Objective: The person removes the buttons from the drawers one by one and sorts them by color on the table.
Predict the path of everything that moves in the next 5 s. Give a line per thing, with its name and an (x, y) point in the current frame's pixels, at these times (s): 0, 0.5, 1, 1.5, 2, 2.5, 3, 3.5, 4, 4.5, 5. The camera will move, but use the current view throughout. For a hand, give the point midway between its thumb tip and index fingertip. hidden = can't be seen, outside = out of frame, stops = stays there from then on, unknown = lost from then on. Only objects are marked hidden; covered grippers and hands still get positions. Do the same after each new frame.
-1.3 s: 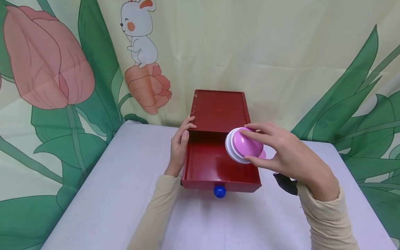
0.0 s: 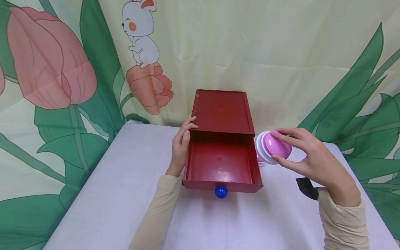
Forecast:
pink button with white base: (273, 147) (280, 150) (281, 153) (286, 153) (285, 156) stops
right hand: (278, 150) (283, 152) (284, 154) (288, 154) (287, 156) (284, 159) (283, 157) stops

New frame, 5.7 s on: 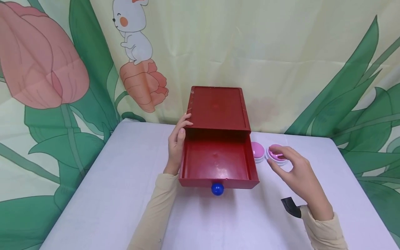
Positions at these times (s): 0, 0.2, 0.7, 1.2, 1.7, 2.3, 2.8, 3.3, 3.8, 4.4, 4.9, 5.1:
right hand: (272, 157) (268, 160) (264, 167) (261, 174) (255, 183) (246, 191) (237, 197) (228, 198) (219, 196) (221, 199) (221, 198) (219, 196)

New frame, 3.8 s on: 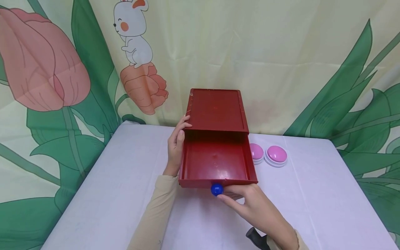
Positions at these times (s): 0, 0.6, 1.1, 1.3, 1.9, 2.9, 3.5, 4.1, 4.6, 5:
red drawer with blue knob: (217, 162) (217, 163) (217, 162) (217, 161) (217, 156) (216, 147) (215, 143) (216, 139) stops
right hand: (218, 196) (219, 199) (219, 198) (217, 196) (214, 182) (213, 163) (213, 152) (213, 144) (213, 144) (218, 148)

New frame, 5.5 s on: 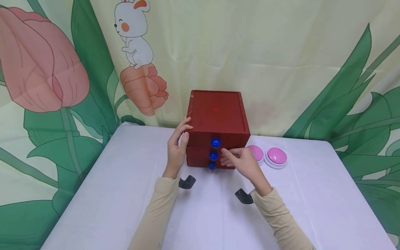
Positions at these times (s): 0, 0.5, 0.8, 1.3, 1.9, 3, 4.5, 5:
red drawer with blue knob: (214, 154) (214, 154) (213, 153) (214, 154) (214, 157) (214, 161) (215, 165) (215, 166)
right hand: (223, 156) (216, 159) (214, 159) (214, 161) (214, 167) (214, 176) (214, 184) (215, 186)

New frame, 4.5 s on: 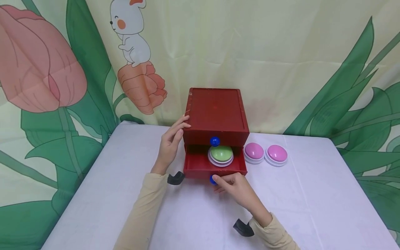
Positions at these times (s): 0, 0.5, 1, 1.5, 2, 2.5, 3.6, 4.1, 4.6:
red drawer with blue knob: (214, 164) (214, 165) (214, 166) (214, 168) (215, 168) (215, 171) stops
right hand: (214, 183) (215, 185) (215, 189) (214, 191) (215, 193) (216, 198) (223, 197) (227, 192) (229, 181)

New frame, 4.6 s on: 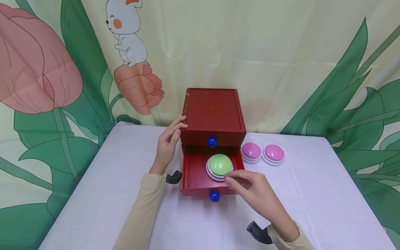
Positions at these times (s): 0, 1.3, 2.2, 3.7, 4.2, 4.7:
green button with white base: (219, 167) (219, 167) (217, 166) (242, 162) (253, 162) (261, 161)
right hand: (227, 181) (221, 169) (217, 168) (242, 163) (254, 162) (262, 161)

